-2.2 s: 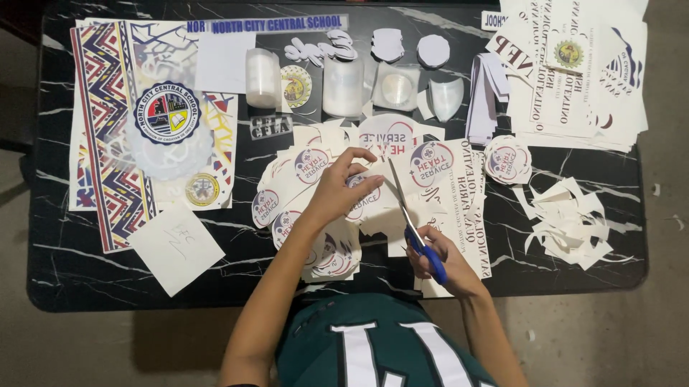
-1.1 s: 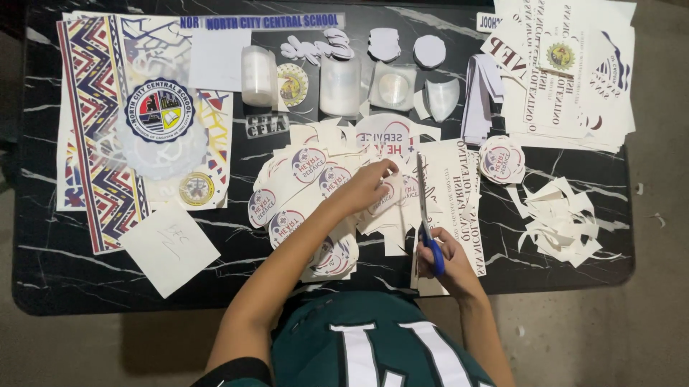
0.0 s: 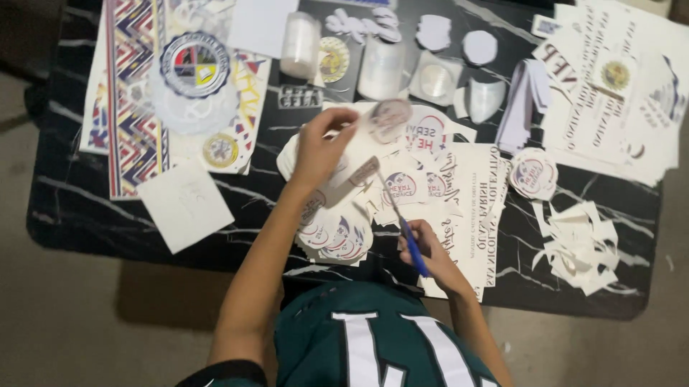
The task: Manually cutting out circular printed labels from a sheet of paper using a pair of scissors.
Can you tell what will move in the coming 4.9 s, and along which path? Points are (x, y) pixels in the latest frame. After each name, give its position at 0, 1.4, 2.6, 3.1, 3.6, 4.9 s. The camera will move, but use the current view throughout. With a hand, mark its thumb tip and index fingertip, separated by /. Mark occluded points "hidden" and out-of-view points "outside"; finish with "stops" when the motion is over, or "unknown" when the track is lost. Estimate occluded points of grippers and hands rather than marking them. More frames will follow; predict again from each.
blue-handled scissors: (403, 224) (435, 232) (453, 235) (457, 234) (471, 232) (455, 223)
round Heart Service label: (364, 170) (412, 178) (410, 189) (412, 191) (423, 176) (427, 167)
round Heart Service label: (390, 118) (473, 181) (459, 175) stops
left hand: (353, 128)/(353, 119) (427, 167)/(425, 127) (422, 171)/(426, 154) (405, 230)/(410, 191) (430, 186)/(421, 163) (442, 168)/(434, 149)
right hand: (399, 257)/(403, 235) (436, 261)/(432, 247) (445, 254)/(450, 250) (449, 253)/(455, 250) (461, 256)/(463, 242) (452, 253)/(454, 238)

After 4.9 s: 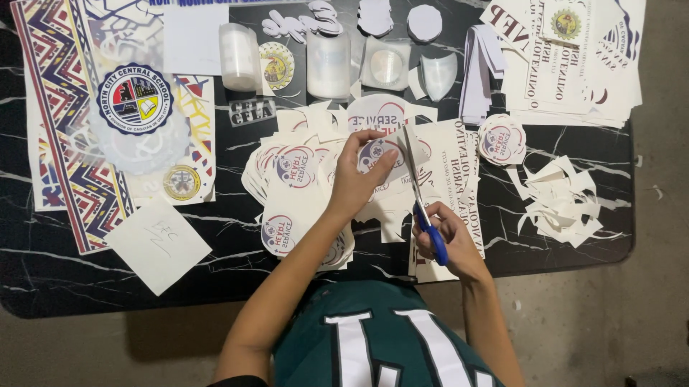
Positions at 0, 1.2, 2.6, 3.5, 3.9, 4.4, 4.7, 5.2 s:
blue-handled scissors: (420, 206) (421, 210) (493, 173) (500, 183) (429, 205) (407, 216) stops
round Heart Service label: (379, 157) (388, 169) (462, 157) (506, 147) stops
round Heart Service label: hidden hidden (364, 192) (420, 176) (370, 187) (348, 174) (359, 177) (363, 173)
left hand: (394, 155)/(383, 137) (403, 186)/(396, 137) (434, 182)/(422, 171) (398, 188)/(396, 180) (366, 168)/(365, 163) (345, 156)/(345, 150) (359, 161)/(358, 154) (379, 170)/(365, 148)
right hand: (421, 237)/(422, 221) (426, 249)/(427, 227) (472, 178)/(489, 180) (482, 198)/(503, 193) (417, 225)/(433, 211) (415, 251)/(410, 226) stops

